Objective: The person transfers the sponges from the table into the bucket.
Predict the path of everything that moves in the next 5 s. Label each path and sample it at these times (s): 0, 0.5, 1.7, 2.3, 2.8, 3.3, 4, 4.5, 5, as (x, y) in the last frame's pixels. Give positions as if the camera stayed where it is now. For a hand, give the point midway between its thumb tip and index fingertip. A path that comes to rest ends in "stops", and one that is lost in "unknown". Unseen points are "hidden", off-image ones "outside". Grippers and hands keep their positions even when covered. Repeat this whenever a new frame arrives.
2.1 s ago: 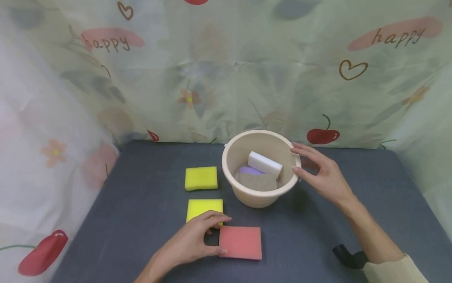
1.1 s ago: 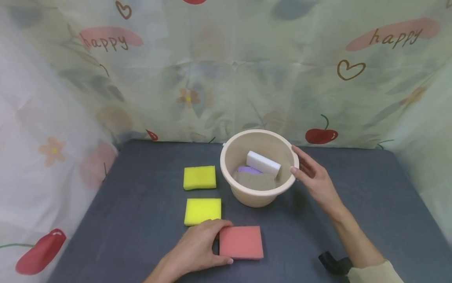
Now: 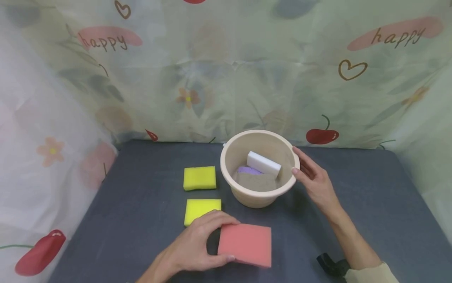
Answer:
pink sponge: (245, 245) (245, 225) (247, 165) (253, 158) (263, 158) (265, 168) (265, 171) (263, 176) (263, 176)
left hand: (237, 235) (234, 220) (238, 165) (246, 155) (255, 155) (256, 160) (259, 165) (261, 160) (244, 147)

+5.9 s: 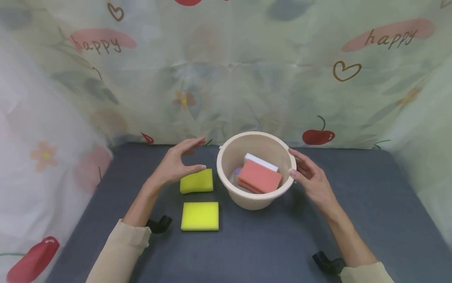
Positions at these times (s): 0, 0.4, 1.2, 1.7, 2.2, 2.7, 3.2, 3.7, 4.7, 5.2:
yellow sponge: (197, 182) (197, 182) (197, 182) (196, 180) (196, 179) (194, 168) (193, 155) (198, 150) (224, 142) (238, 145)
left hand: (207, 152) (199, 162) (195, 176) (198, 178) (197, 177) (195, 166) (191, 154) (195, 150) (221, 140) (235, 143)

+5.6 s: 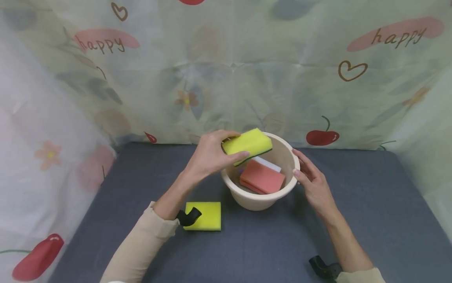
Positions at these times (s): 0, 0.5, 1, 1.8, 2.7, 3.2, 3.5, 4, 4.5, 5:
yellow sponge: (247, 146) (251, 150) (250, 165) stops
left hand: (244, 145) (248, 148) (246, 148) (236, 150) (223, 167) (217, 176) (212, 181) (208, 191) (206, 207) (202, 213)

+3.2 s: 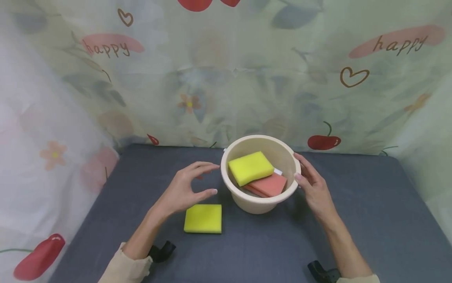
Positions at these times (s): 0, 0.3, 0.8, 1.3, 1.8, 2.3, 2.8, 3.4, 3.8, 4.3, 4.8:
yellow sponge: (203, 219) (203, 219) (203, 219) (203, 219) (203, 219) (203, 218) (204, 218) (202, 210) (199, 208) (201, 200) (207, 197)
left hand: (219, 179) (214, 184) (209, 194) (207, 210) (203, 215) (203, 215) (205, 215) (200, 208) (197, 206) (199, 197) (204, 193)

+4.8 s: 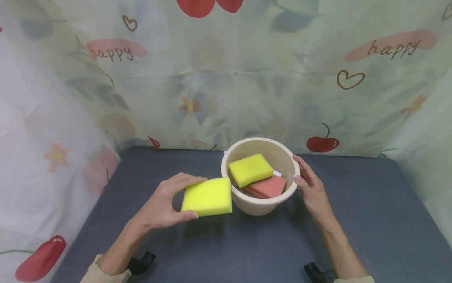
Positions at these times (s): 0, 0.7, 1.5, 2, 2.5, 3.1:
yellow sponge: (208, 197) (224, 186) (245, 169) (255, 165) (262, 165) (263, 180)
left hand: (204, 194) (220, 183) (239, 169) (248, 165) (256, 165) (257, 169)

